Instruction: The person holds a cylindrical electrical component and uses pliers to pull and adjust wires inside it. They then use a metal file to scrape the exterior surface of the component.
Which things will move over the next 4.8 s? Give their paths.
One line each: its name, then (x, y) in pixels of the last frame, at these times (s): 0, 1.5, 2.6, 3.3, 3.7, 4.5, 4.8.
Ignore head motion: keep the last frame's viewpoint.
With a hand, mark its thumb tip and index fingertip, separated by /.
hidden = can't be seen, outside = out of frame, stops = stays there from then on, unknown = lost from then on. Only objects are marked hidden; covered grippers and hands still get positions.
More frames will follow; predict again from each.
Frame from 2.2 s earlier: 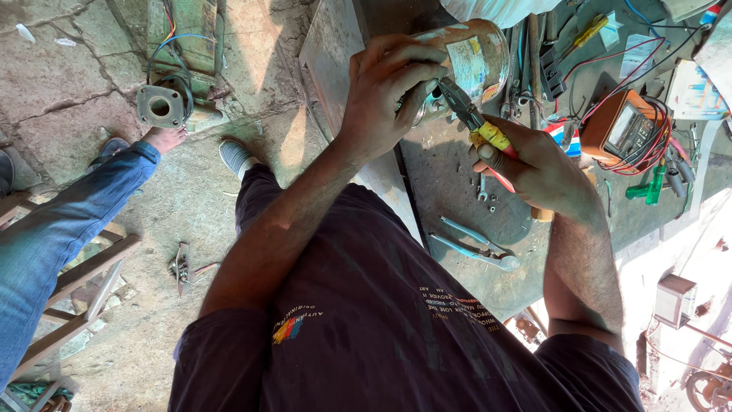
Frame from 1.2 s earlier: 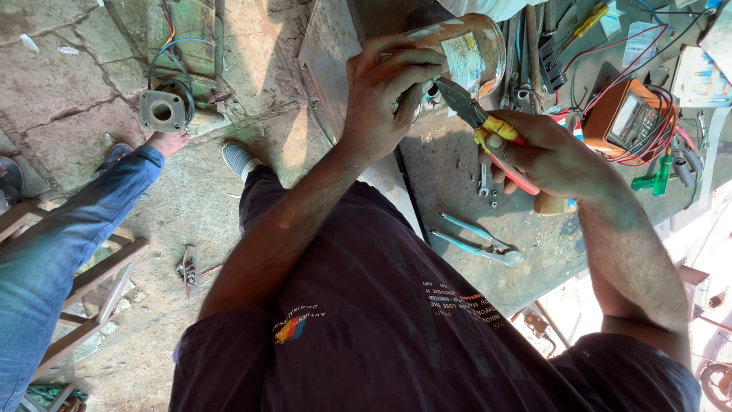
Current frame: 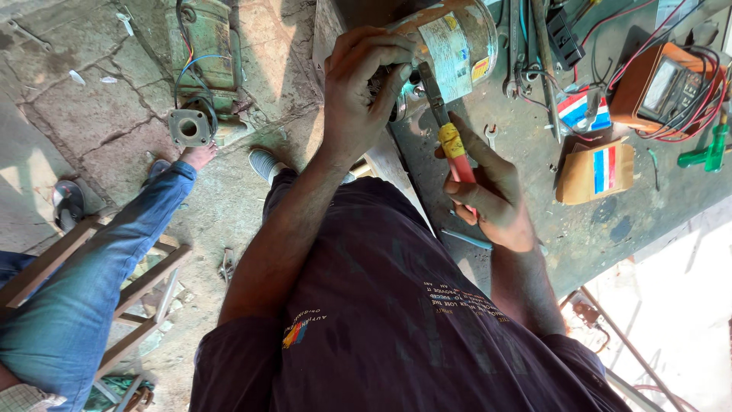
cylindrical metal motor housing with label: (446, 55) (440, 62) (487, 92) (506, 99) (507, 101) (493, 86) (456, 78)
red and yellow handled pliers: (447, 128) (465, 131) (524, 198) (528, 202) (535, 206) (566, 20) (566, 20)
left hand: (411, 66)/(408, 59) (405, 69)/(404, 66) (442, 81)/(443, 74) (465, 85)/(462, 75) (466, 89)/(463, 79) (441, 84)/(444, 75) (413, 83)/(415, 77)
right hand: (458, 193)/(453, 122) (462, 194)/(481, 122) (515, 228)/(544, 202) (539, 231)/(562, 214) (545, 235)/(566, 222) (568, 239)/(583, 229) (587, 216)/(602, 205)

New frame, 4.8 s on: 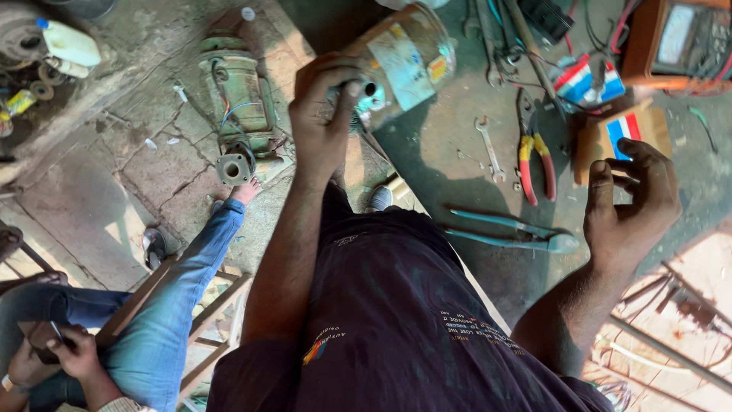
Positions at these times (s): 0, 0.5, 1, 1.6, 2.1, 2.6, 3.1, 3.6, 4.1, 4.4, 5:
cylindrical metal motor housing with label: (398, 64) outside outside outside outside outside outside outside outside (381, 11) (392, 107)
left hand: (362, 82)/(362, 75) outside outside outside outside outside outside outside outside outside outside
right hand: (605, 163)/(622, 146) outside outside outside outside outside outside outside outside outside (425, 82)/(428, 88)

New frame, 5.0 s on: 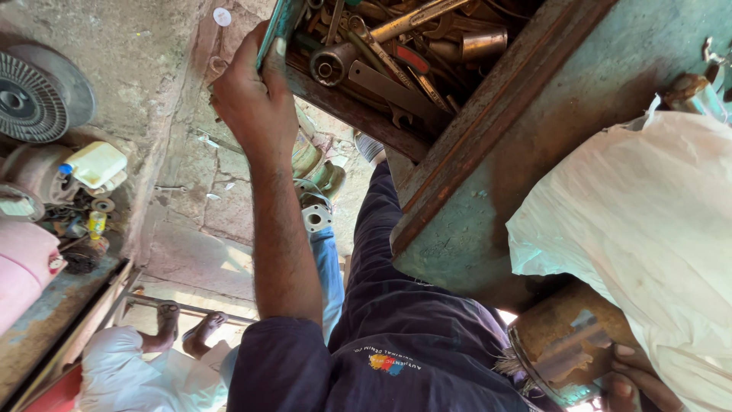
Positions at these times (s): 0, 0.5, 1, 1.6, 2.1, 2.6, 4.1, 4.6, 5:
cylindrical metal motor housing with label: (572, 343) (572, 335) (581, 344) (592, 368) (601, 366) (565, 376) (553, 313) (664, 310) (656, 305)
flat metal file: hidden hidden hidden hidden (408, 228) (281, 339) (716, 352) (718, 337) (645, 320)
left hand: (274, 44)/(268, 21) (279, 41)/(270, 11) (371, 120)/(340, 32) (317, 161)/(303, 103) (302, 271)/(320, 270) (283, 381)/(261, 385) (510, 347)/(522, 342) (602, 336)/(618, 332) (602, 326)/(617, 317)
right hand: (626, 373)/(626, 373) (622, 360)/(617, 357) (614, 352)/(607, 343) (613, 366)/(603, 357) (623, 361)/(618, 352) (541, 380)/(571, 357) (658, 383)/(616, 372) (656, 390)/(651, 359) (624, 359)/(650, 338)

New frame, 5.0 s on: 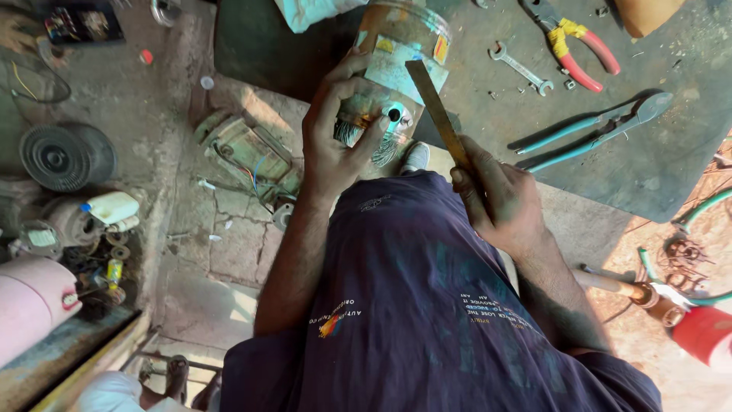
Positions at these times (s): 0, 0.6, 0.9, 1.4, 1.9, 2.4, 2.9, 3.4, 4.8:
cylindrical metal motor housing with label: (395, 66) (378, 76) (371, 78) (368, 81) (375, 83) (379, 83) (379, 82) (378, 83) (397, 79)
flat metal file: (438, 114) (415, 111) (409, 106) (412, 107) (415, 106) (413, 106) (410, 106) (410, 109) (407, 127)
left hand: (383, 115)/(371, 88) (389, 139)/(345, 80) (382, 123)/(354, 105) (368, 118)/(363, 103) (388, 136)/(357, 100) (379, 125)/(370, 110) (388, 132)/(369, 111) (378, 122)/(366, 107) (395, 151)/(351, 79)
right hand: (456, 174)/(461, 138) (439, 169)/(442, 127) (433, 165)/(435, 123) (434, 164)/(436, 126) (437, 163)/(437, 126) (436, 163)/(435, 127) (435, 161)/(434, 125) (434, 162)/(432, 126) (438, 182)/(437, 134)

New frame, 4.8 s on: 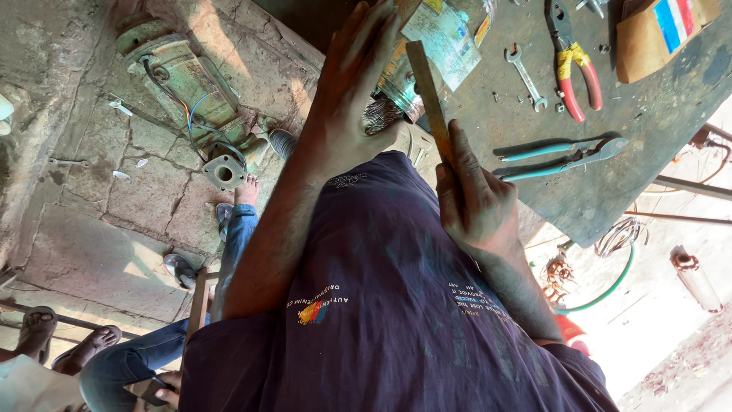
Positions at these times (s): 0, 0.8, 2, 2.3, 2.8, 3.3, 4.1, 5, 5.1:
cylindrical metal motor housing with label: (432, 48) (442, 49) (446, 50) stops
flat metal file: (430, 103) (442, 85) (438, 108) (439, 105) (446, 83) (485, 129) (446, 128) (442, 106) (446, 116)
left hand: (401, 126)/(387, 30) (415, 90)/(419, 26) (407, 89)/(400, 24) (411, 98)/(403, 27) (407, 96)/(416, 32) (405, 93)/(413, 29) (405, 91)/(407, 28) (405, 93)/(413, 28) (409, 94)/(414, 27)
right hand: (442, 170)/(461, 120) (437, 154)/(462, 111) (431, 170)/(456, 116) (434, 173)/(459, 117) (443, 166)/(469, 117) (486, 200)/(522, 145) (450, 196)/(468, 143) (445, 181)/(457, 128) (448, 179)/(460, 124)

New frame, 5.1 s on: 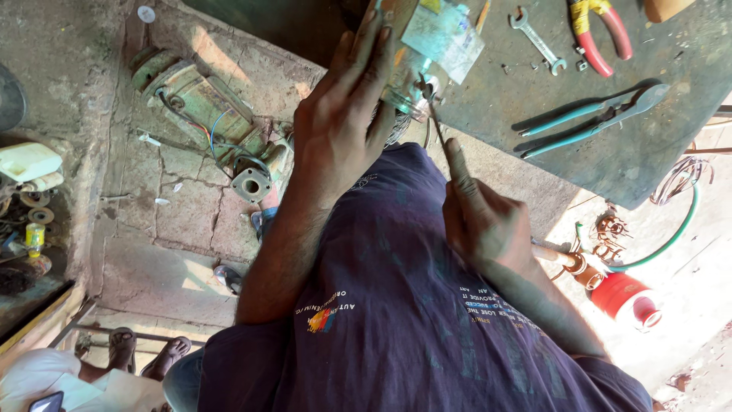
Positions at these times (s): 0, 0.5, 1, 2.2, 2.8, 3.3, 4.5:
cylindrical metal motor housing with label: (430, 46) (434, 46) (450, 51) (437, 49) (440, 33) (434, 32) (446, 34)
flat metal file: (435, 119) (427, 74) (507, 122) (490, 105) (482, 96) (481, 97) (482, 90)
left hand: (393, 97)/(381, 31) (385, 93)/(382, 29) (405, 87)/(395, 23) (412, 99)/(437, 82) (453, 99)/(439, 86) (441, 80)/(421, 74) (462, 120)/(443, 80)
right hand: (449, 184)/(450, 129) (446, 157)/(454, 103) (514, 188)/(532, 136) (493, 167)/(507, 120) (487, 160)/(498, 114) (485, 159)/(496, 115) (487, 151)/(494, 106)

